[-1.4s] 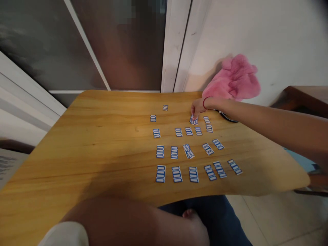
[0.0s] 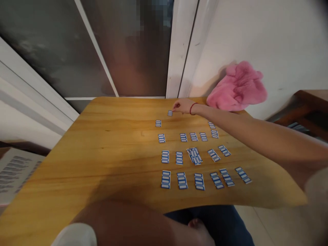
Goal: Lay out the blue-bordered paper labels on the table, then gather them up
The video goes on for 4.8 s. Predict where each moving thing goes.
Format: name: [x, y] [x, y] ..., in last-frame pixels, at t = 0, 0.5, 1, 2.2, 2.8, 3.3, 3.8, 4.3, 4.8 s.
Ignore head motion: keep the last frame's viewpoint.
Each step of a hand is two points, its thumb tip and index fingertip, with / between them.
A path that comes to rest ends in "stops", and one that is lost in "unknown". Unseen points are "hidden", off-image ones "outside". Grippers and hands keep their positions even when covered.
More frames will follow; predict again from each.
blue-bordered paper label: [170, 113] [170, 112] [184, 114] [203, 138] hidden hidden hidden hidden hidden
blue-bordered paper label: [212, 125] [212, 125] [212, 125] [212, 125] [205, 137] [205, 137] [205, 137] hidden hidden
blue-bordered paper label: [217, 180] [217, 180] [217, 180] [217, 180] [217, 180] [217, 180] [218, 183] [206, 136] [205, 136]
right hand: [172, 112]/[173, 111] [168, 117]/[169, 112] [181, 117]/[183, 114] [214, 125]/[212, 122] [209, 136]/[211, 136] [215, 148]/[219, 148] [215, 180]/[216, 175] [210, 135]/[212, 133] [213, 142]/[216, 139]

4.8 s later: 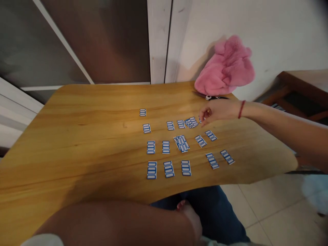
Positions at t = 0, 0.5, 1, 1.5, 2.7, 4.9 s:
blue-bordered paper label: [212, 161] [212, 161] [214, 160] [224, 153] [192, 122] [191, 123]
blue-bordered paper label: [228, 157] [228, 157] [228, 157] [228, 157] [193, 122] [191, 123]
right hand: [199, 128]/[203, 125] [215, 154]/[216, 148] [209, 161]/[213, 157] [223, 157]/[227, 149] [192, 121]/[192, 112] [178, 121]/[180, 117]

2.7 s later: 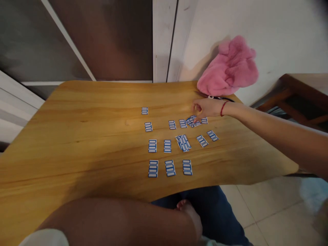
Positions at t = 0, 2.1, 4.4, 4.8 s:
blue-bordered paper label: [183, 124] [183, 124] [170, 128] [170, 128]
right hand: [194, 120]/[194, 111] [181, 120]/[182, 116] [170, 130]/[169, 124] [168, 128]/[168, 121]

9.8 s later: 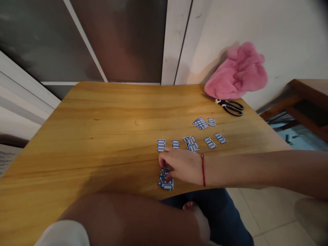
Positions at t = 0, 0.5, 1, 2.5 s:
blue-bordered paper label: [166, 180] [165, 180] [163, 153] [160, 146]
right hand: [165, 182]/[164, 169] [166, 182]/[165, 170] [165, 158]/[160, 144] [204, 118]/[205, 118]

